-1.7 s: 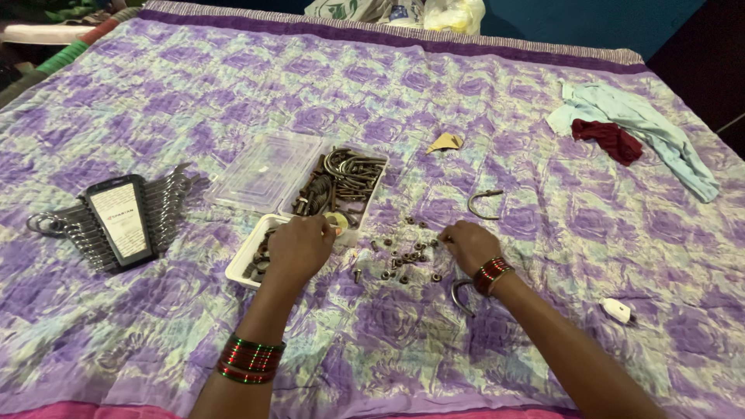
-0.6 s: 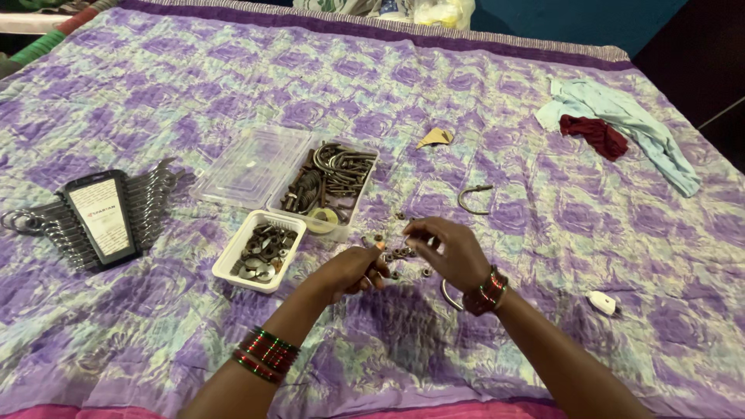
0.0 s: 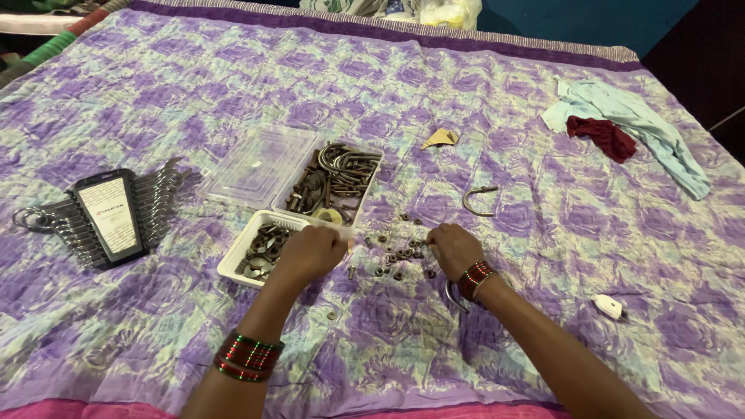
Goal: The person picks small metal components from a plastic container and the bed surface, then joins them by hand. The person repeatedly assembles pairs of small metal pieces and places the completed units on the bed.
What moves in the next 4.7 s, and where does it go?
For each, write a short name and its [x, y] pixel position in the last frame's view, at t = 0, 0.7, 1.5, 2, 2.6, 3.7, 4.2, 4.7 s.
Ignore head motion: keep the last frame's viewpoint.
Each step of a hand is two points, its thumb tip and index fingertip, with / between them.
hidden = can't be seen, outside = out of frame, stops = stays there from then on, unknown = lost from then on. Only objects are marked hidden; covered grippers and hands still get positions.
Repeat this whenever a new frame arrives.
left hand: [349, 245]/[334, 254] [343, 307]/[342, 307] [302, 223]/[297, 224] [384, 255]/[387, 279] [302, 213]/[287, 224] [369, 247]/[369, 260] [303, 218]/[280, 224] [316, 226]/[304, 229]
right hand: [433, 245]/[433, 242] [448, 245]/[451, 239] [423, 260]/[423, 253] [409, 265]/[406, 255] [433, 244]/[428, 232] [459, 230]/[457, 225] [474, 231]/[471, 229] [485, 244]/[484, 244]

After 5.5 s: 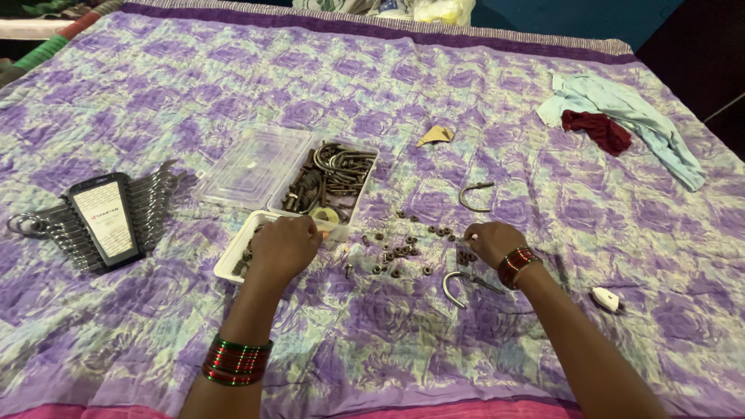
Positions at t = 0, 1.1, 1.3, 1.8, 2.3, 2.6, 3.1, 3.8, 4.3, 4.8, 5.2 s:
left hand: [324, 234]/[310, 232] [325, 237]/[311, 236] [326, 237]/[312, 235] [329, 238]/[317, 235] [383, 246]/[391, 274] [345, 235]/[343, 241] [300, 219]/[280, 228] [315, 230]/[302, 232] [318, 234]/[303, 233] [349, 250]/[337, 249] [375, 244]/[384, 265]
right hand: [472, 242]/[469, 237] [442, 257]/[433, 251] [454, 239]/[442, 231] [438, 257]/[440, 254] [416, 258]/[409, 242] [436, 249]/[432, 240] [426, 250]/[413, 233] [419, 257]/[398, 253] [433, 248]/[428, 243] [419, 253]/[417, 252] [412, 256]/[402, 248]

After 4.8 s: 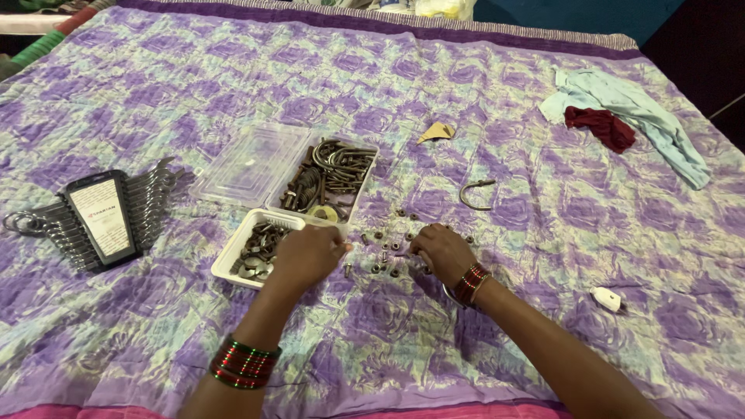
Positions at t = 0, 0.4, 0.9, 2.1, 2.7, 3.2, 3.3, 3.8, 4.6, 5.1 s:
left hand: [348, 249]/[336, 248] [374, 243]/[383, 264] [312, 214]/[303, 224] [320, 221]/[311, 230] [348, 236]/[346, 241] [343, 233]/[331, 247] [320, 224]/[305, 234] [332, 232]/[323, 233] [339, 239]/[328, 245] [355, 271]/[343, 259]
right hand: [418, 252]/[416, 251] [412, 256]/[401, 247] [409, 264]/[399, 253] [404, 265]/[387, 254] [400, 263]/[399, 255] [400, 264]/[387, 250] [399, 267]/[383, 256] [399, 268]/[387, 263] [402, 267]/[389, 262] [397, 275]/[387, 266]

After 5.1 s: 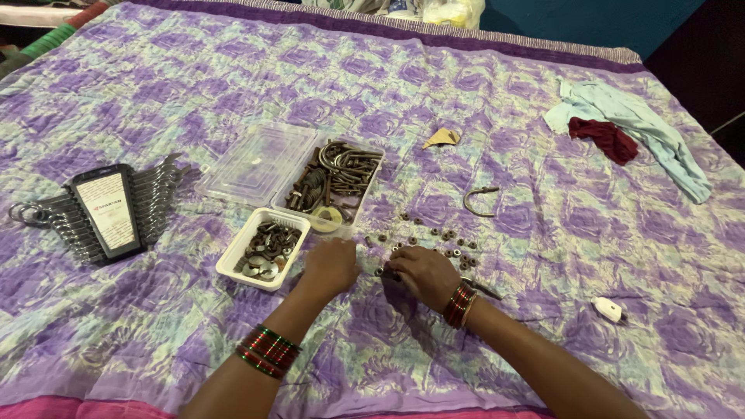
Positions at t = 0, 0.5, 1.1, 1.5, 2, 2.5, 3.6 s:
bunch of small metal nuts: hidden hidden [457, 252] [457, 252] [446, 254] [417, 264] [437, 249]
left hand: [358, 269]/[347, 257] [293, 228]/[284, 219] [364, 249]/[372, 239] [375, 251]/[369, 248] [395, 288]/[389, 267] [394, 281]/[395, 272] [362, 228]/[361, 237]
right hand: [401, 274]/[391, 265] [406, 261]/[398, 257] [472, 233]/[469, 227] [478, 247]/[475, 236] [447, 267]/[437, 250] [427, 267]/[413, 257] [430, 255]/[423, 244]

